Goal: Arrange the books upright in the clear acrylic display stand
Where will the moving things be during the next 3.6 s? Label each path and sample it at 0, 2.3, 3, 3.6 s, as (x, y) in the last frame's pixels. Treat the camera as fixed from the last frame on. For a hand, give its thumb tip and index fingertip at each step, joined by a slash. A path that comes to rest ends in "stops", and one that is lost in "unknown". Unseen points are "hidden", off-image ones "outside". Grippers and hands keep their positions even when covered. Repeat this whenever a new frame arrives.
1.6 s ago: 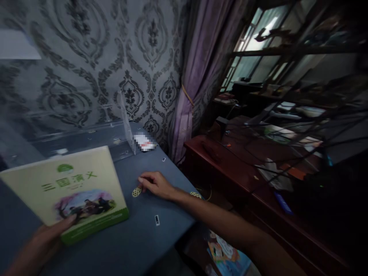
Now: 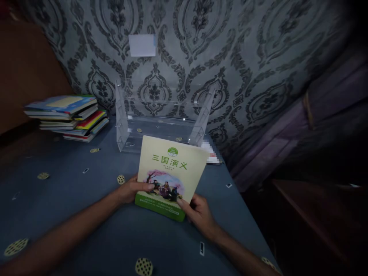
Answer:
cream and green Three Kingdoms book: (168, 179) outside (213, 22) (198, 63)
right hand: (177, 198)/(171, 198) outside/(238, 8) (234, 28)/(227, 34) (213, 63)/(212, 65)

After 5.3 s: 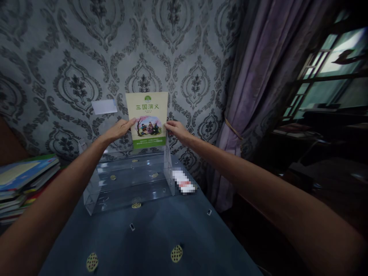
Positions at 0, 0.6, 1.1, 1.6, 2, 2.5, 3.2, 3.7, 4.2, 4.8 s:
left hand: (137, 119)/(136, 131) (138, 122)/(135, 132) (138, 125)/(137, 128) (138, 127)/(139, 127) (139, 125)/(139, 126) (138, 123)/(138, 127) (138, 123)/(135, 127) (140, 125)/(137, 130) (139, 126)/(139, 125) (137, 130)/(138, 121)

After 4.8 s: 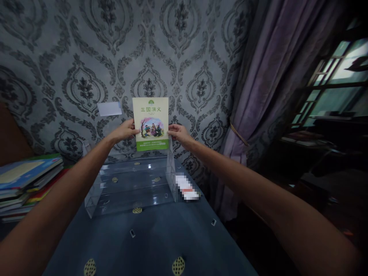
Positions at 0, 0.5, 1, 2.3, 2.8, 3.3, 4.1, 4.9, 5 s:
blue Andersen fairy tales book: (25, 172) (25, 172) (25, 172) (25, 172) (25, 172) (25, 172) (8, 175) (3, 195) (0, 209)
left hand: (141, 133)/(143, 124) (139, 130)/(138, 120) (121, 134)/(124, 128) (141, 124)/(141, 122) (142, 122)/(142, 125) (135, 129)/(133, 123) (38, 179)/(30, 175) outside/(13, 202) outside/(12, 217)
right hand: (166, 133)/(167, 130) (166, 126)/(168, 131) (166, 130)/(168, 133) (168, 129)/(169, 130) (168, 130)/(169, 130) (171, 131)/(172, 130) outside outside (105, 274)/(103, 269)

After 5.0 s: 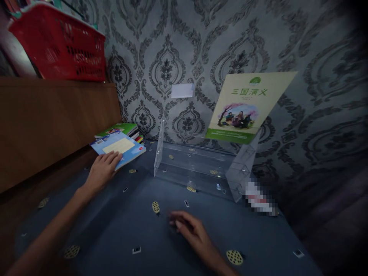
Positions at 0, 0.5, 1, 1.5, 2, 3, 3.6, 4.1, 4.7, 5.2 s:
blue Andersen fairy tales book: (119, 149) (154, 240) (171, 244) (171, 241) (174, 244) (179, 236) (180, 234) (188, 215) (183, 235) (180, 238)
left hand: (115, 164)/(122, 156) outside (161, 224)/(159, 204) (154, 216)/(155, 200) (154, 218)/(154, 202) (159, 259)/(166, 247) (164, 249)/(162, 249) (154, 207)/(146, 225) (164, 218)/(158, 224) (162, 202)/(164, 199)
right hand: (176, 220)/(168, 216) (182, 224)/(183, 207) (200, 227)/(196, 215) (156, 255)/(160, 221) (193, 254)/(193, 224) (209, 253)/(195, 242) (200, 256)/(195, 240) (206, 241)/(198, 228) (201, 241)/(200, 247) (195, 228)/(195, 231)

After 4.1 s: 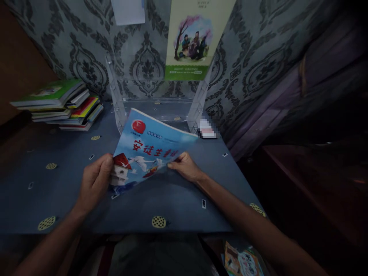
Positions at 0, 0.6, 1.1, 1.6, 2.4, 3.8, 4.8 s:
blue Andersen fairy tales book: (148, 152) (151, 169) stops
left hand: (114, 156)/(112, 174) (135, 164)/(132, 171) (133, 154)/(135, 152) (137, 154)/(140, 148) (167, 207)/(177, 197) (144, 155)/(148, 149) (138, 151)/(143, 146)
right hand: (167, 166)/(163, 161) (165, 167)/(166, 172) (162, 162)/(163, 165) (161, 153)/(155, 147) (162, 158)/(156, 151) (163, 210)/(161, 173) (167, 207)/(160, 174)

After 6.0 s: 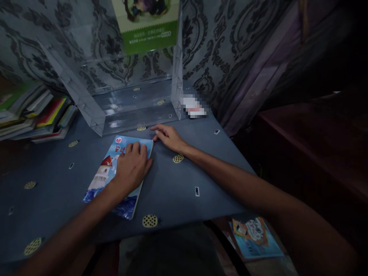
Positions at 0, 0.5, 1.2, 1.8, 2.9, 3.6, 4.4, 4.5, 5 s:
blue Andersen fairy tales book: (121, 173) (115, 174) (111, 165) (111, 166) (110, 166) (110, 166) (111, 172) (113, 175) (111, 173)
left hand: (150, 157)/(144, 154) (145, 156)/(142, 150) (139, 160)/(137, 156) (138, 159)/(138, 155) (138, 158)/(140, 153) (138, 159)/(139, 152) (94, 170)/(100, 161) (95, 173)/(100, 164) (117, 214)/(125, 186)
right hand: (155, 132)/(148, 130) (152, 138)/(145, 137) (150, 143)/(142, 139) (148, 145)/(140, 141) (148, 145)/(141, 141) (150, 141)/(141, 138) (148, 155)/(145, 159) (146, 150)/(144, 154) (140, 146)/(137, 148)

